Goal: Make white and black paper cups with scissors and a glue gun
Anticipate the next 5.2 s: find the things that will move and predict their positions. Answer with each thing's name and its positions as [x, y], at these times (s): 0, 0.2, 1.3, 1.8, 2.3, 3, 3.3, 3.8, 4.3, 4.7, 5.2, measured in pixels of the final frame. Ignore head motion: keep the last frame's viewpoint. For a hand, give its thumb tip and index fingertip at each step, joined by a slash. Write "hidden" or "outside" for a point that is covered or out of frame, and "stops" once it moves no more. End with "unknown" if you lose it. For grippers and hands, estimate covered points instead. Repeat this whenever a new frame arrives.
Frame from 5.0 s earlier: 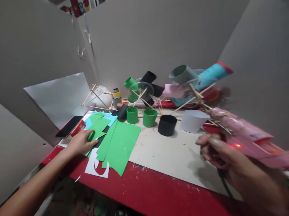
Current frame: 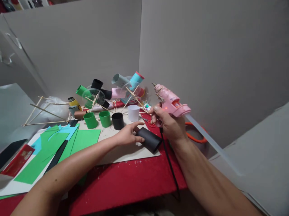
pink hot glue gun: [170, 103] [169, 101] [135, 128] [134, 126] [141, 123] [133, 132] [126, 144] [141, 146] [144, 142] [145, 141] [147, 141]
long black paper tube: [149, 139] [146, 138] [120, 144] [120, 146] [106, 149] [98, 142] [98, 141] [114, 145] [111, 150] [114, 152] [114, 160]
left hand: [146, 142]/[145, 125] [142, 136]/[142, 129] [107, 139]/[111, 135] [109, 148]/[112, 147] [104, 150]/[103, 154] [104, 151]/[106, 151] [103, 151]/[105, 152] [107, 153]/[104, 160] [103, 155]/[100, 163] [102, 160]/[96, 168] [99, 155]/[106, 141]
right hand: [153, 105]/[150, 112] [153, 105]/[151, 112] [124, 133]/[117, 122] [124, 135]/[124, 131] [127, 130]/[130, 135] [124, 140]/[119, 136] [124, 150]/[129, 153] [139, 151]/[142, 147] [145, 146]/[146, 138] [122, 143]/[124, 141] [121, 163]/[124, 167]

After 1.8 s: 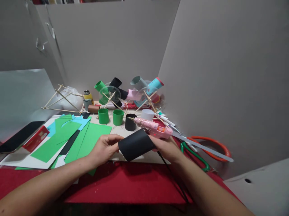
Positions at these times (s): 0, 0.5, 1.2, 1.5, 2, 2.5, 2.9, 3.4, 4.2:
pink hot glue gun: [154, 128] [163, 126] [153, 134] [140, 144] [152, 150] [156, 146] [157, 146] stops
long black paper tube: [135, 145] [122, 144] [115, 136] [115, 135] [130, 142] [126, 147] [129, 149] [131, 156] [131, 163]
left hand: [125, 144]/[127, 144] [122, 145]/[118, 149] [122, 146]/[121, 146] [120, 146]/[119, 147] [121, 148]/[117, 154] [117, 150]/[113, 156] [116, 154]/[110, 160] [118, 148]/[125, 136] [127, 172]/[128, 176]
right hand: [141, 135]/[140, 131] [147, 130]/[147, 136] [143, 140]/[138, 135] [138, 150]/[142, 154] [150, 154]/[152, 151] [157, 150]/[158, 143] [138, 142]/[138, 141] [139, 161]/[140, 165] [136, 169]/[131, 173]

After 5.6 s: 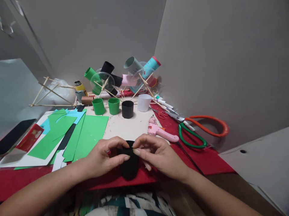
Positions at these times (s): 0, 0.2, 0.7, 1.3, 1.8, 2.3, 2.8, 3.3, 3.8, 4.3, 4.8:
long black paper tube: [129, 161] [130, 158] [133, 157] [132, 157] [133, 157] [132, 157] [131, 157] [132, 156] [132, 155] stops
left hand: [128, 157]/[128, 152] [127, 157]/[131, 152] [129, 161]/[134, 156] [130, 163]/[134, 160] [130, 165]/[132, 161] [129, 162]/[133, 161] [130, 164]/[134, 162] [129, 165]/[132, 167] [130, 167]/[134, 165] [130, 164]/[131, 167] [129, 164]/[132, 161]
right hand: [133, 151]/[135, 151] [133, 152]/[136, 154] [139, 155]/[138, 153] [140, 159]/[138, 161] [139, 163]/[133, 163] [139, 163]/[133, 162] [138, 163]/[134, 165] [136, 165]/[135, 169] [140, 163]/[138, 169] [139, 164]/[136, 165] [139, 161]/[140, 167]

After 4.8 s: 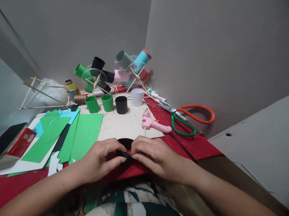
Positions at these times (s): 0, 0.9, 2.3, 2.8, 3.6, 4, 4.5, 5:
long black paper tube: [125, 149] [127, 147] [128, 148] [126, 151] [126, 156] [127, 156] [127, 156] [123, 164]
left hand: [124, 158]/[127, 155] [124, 155]/[130, 149] [122, 158]/[128, 158] [124, 163]/[127, 157] [121, 164]/[123, 164] [123, 164]/[127, 162] [124, 162]/[125, 167] [122, 168]/[125, 162]
right hand: [133, 155]/[135, 160] [132, 156]/[130, 156] [132, 157]/[131, 162] [130, 159]/[128, 163] [134, 164]/[131, 167] [132, 164]/[130, 169] [132, 161]/[128, 165] [132, 166]/[128, 167]

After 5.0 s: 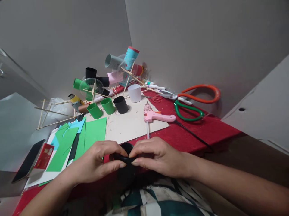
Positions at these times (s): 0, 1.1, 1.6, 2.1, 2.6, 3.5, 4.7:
long black paper tube: [125, 162] [128, 162] [128, 163] [128, 161] [129, 160] [127, 154] [127, 159]
left hand: [125, 165]/[127, 160] [126, 170]/[126, 159] [126, 168]/[127, 161] [126, 165]/[126, 167] [125, 165]/[125, 165] [125, 164]/[128, 161] [122, 164]/[125, 158]
right hand: [134, 162]/[131, 164] [135, 159]/[136, 166] [133, 164]/[131, 168] [134, 162]/[132, 166] [136, 163]/[137, 168] [131, 161]/[129, 162] [135, 159]/[136, 165]

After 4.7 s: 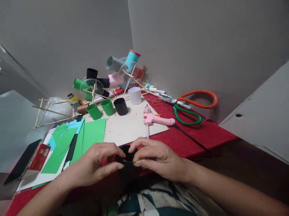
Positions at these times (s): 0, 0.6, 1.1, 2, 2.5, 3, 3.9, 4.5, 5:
left hand: [122, 166]/[125, 161] [126, 167]/[128, 172] [125, 166]/[130, 157] [125, 164]/[131, 151] [127, 163]/[133, 158] [127, 165]/[131, 165] [126, 165]/[128, 152] [128, 165]/[129, 157] [128, 166]/[132, 162]
right hand: [135, 162]/[136, 168] [134, 164]/[132, 170] [137, 162]/[137, 168] [138, 160]/[140, 165] [140, 160]/[141, 165] [139, 162]/[138, 166] [136, 162]/[141, 169] [134, 162]/[132, 164] [136, 165]/[137, 170]

